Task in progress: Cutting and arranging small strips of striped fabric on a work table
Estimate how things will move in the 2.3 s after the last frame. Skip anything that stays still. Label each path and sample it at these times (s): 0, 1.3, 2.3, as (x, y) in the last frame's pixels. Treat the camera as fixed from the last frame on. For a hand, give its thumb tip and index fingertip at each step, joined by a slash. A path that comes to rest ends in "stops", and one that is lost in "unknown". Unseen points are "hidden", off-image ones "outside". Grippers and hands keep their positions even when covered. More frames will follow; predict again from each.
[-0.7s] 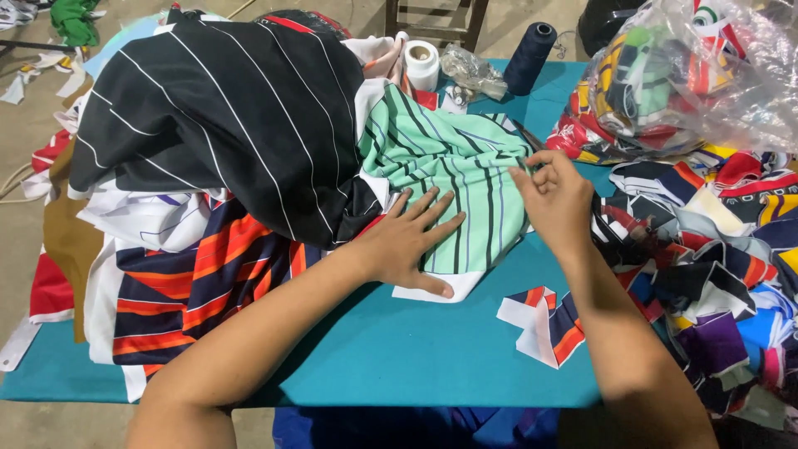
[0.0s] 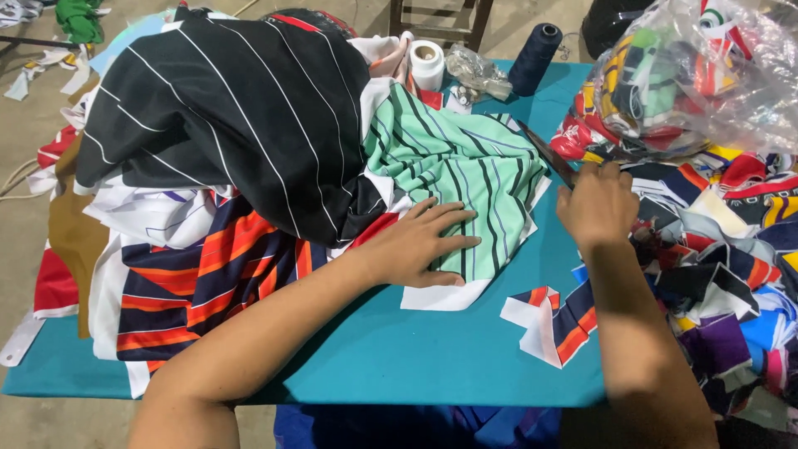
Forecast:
mint green striped fabric: (456, 185) (448, 168) (448, 168)
large dark tailor's scissors: (564, 171) (417, 196) (408, 192)
left hand: (464, 284)/(475, 244) (444, 186)/(456, 219) (435, 182)/(452, 200)
right hand: (564, 192)/(588, 178) (464, 218)/(471, 201) (459, 256)/(459, 205)

